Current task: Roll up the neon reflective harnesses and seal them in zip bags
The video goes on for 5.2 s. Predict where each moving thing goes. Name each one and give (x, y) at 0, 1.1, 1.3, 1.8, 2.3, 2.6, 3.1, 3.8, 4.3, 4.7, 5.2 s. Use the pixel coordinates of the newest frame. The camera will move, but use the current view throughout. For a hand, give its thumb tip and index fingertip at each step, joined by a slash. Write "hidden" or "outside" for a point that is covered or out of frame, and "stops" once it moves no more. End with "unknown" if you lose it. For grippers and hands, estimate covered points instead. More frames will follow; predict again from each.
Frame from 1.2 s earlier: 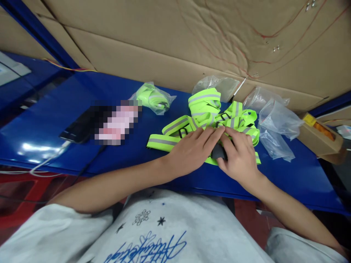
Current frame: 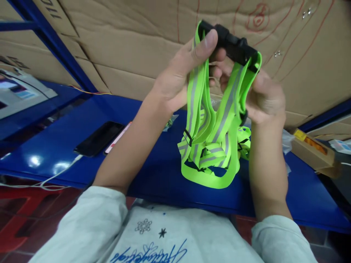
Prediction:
neon reflective harness with black buckle: (215, 113) (216, 114) (213, 115) (212, 120) (219, 120) (220, 118) (218, 122) (220, 118) (211, 123) (215, 122) (227, 104)
left hand: (208, 34)/(225, 28) (223, 80)/(228, 56) (230, 93)/(233, 64) (229, 96)/(234, 69) (238, 107)/(241, 96) (240, 113)/(241, 105) (242, 97)/(240, 100) (236, 129)/(247, 121) (235, 119)/(236, 116) (234, 112)/(239, 116) (243, 116)/(245, 120)

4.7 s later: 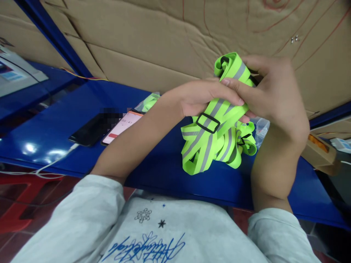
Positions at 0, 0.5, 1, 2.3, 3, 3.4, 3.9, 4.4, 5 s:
neon reflective harness with black buckle: (220, 113) (236, 93) (230, 106) (225, 111) (230, 108) (227, 105) (246, 86) (255, 74) (225, 60)
left hand: (243, 103)/(247, 107) (254, 107)/(256, 112) (256, 119)/(255, 119) (246, 120)/(253, 112) (236, 117)/(233, 116) (240, 112)/(239, 109) (263, 98)/(262, 100) (253, 94)/(263, 98) (246, 58)/(245, 46)
right hand: (221, 79)/(219, 82) (242, 61)/(247, 45) (250, 64)/(244, 86) (241, 60)/(236, 63) (217, 102)/(214, 71) (218, 97)/(216, 76) (233, 77)/(246, 70) (248, 56)/(253, 33) (250, 44)/(256, 42)

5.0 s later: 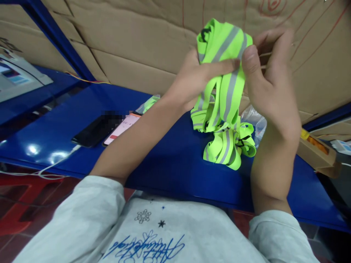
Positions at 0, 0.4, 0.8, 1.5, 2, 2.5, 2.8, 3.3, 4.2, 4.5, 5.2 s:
neon reflective harness with black buckle: (222, 66) (207, 55) (207, 34) (229, 75) (223, 75) (223, 60) (215, 33) (202, 17) (232, 66) (232, 84) (258, 70)
left hand: (241, 64)/(240, 53) (210, 24)/(210, 26) outside (223, 55)/(233, 54) (225, 48)/(234, 52) (225, 26)/(237, 36) (212, 11)/(224, 1) outside (254, 64)/(245, 29) (245, 87)/(235, 51) (251, 118)/(255, 108)
right hand: (244, 51)/(250, 49) (213, 107)/(220, 72) (242, 74)/(244, 102) (248, 71)/(246, 65) (232, 82)/(241, 85) (230, 82)/(225, 80) (226, 93)/(240, 83) (236, 83)/(257, 78) (257, 52)/(261, 5) (229, 74)/(231, 52) (249, 64)/(268, 18)

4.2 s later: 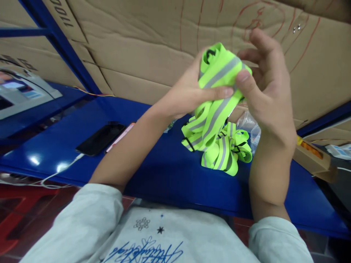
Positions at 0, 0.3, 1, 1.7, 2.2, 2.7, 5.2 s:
neon reflective harness with black buckle: (219, 84) (222, 97) (241, 86) (247, 96) (232, 109) (219, 94) (227, 75)
left hand: (236, 83)/(227, 58) (233, 99)/(223, 71) (240, 126)/(244, 117) (257, 144)/(261, 142) (224, 141)/(238, 124) (224, 131)/(223, 123) (234, 51)/(222, 73)
right hand: (237, 75)/(238, 41) (218, 90)/(219, 73) (233, 83)/(244, 50) (236, 91)/(256, 43) (235, 83)/(236, 69) (204, 118)/(209, 58) (199, 84)/(194, 50)

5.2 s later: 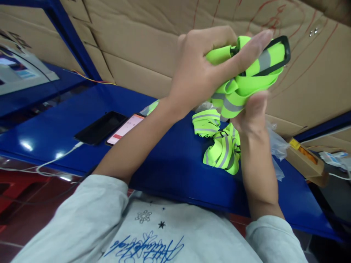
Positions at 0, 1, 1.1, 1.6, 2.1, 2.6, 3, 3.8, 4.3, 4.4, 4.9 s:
neon reflective harness with black buckle: (247, 73) hidden hidden (220, 113) (210, 109) (194, 104) (206, 142) (207, 137) (205, 132) (204, 132) (208, 134)
clear zip bag: (256, 129) (256, 129) (256, 129) (256, 129) (256, 129) (257, 125) (230, 129) (237, 119) (230, 105) (229, 109) (237, 120)

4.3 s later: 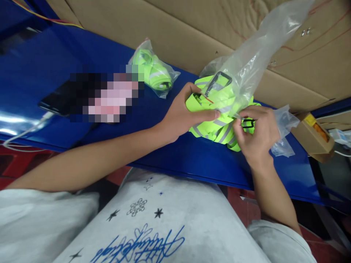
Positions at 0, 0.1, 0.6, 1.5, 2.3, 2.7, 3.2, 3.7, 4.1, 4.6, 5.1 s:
neon reflective harness with black buckle: (214, 101) (212, 101) (218, 105) (223, 103) (222, 99) (221, 101) (221, 122) (213, 124) (213, 120) (204, 113) (204, 111)
clear zip bag: (261, 55) (255, 63) (266, 83) (266, 71) (255, 59) (236, 79) (222, 122) (217, 126) (217, 121) (206, 114) (205, 111)
left hand: (222, 115)/(200, 101) (219, 111)/(199, 100) (223, 118)/(203, 102) (219, 118)/(214, 103) (224, 124)/(207, 106) (226, 125)/(211, 94) (216, 146)/(237, 99) (222, 146)/(225, 109) (222, 137)/(219, 104) (216, 89)/(206, 93) (211, 85)/(202, 90)
right hand: (238, 121)/(238, 116) (234, 123)/(233, 118) (209, 136)/(214, 126) (206, 135)/(220, 117) (205, 136)/(228, 108) (213, 132)/(226, 109) (237, 124)/(242, 121) (214, 156)/(219, 123) (215, 140)/(222, 115) (220, 130)/(236, 104) (207, 140)/(212, 137)

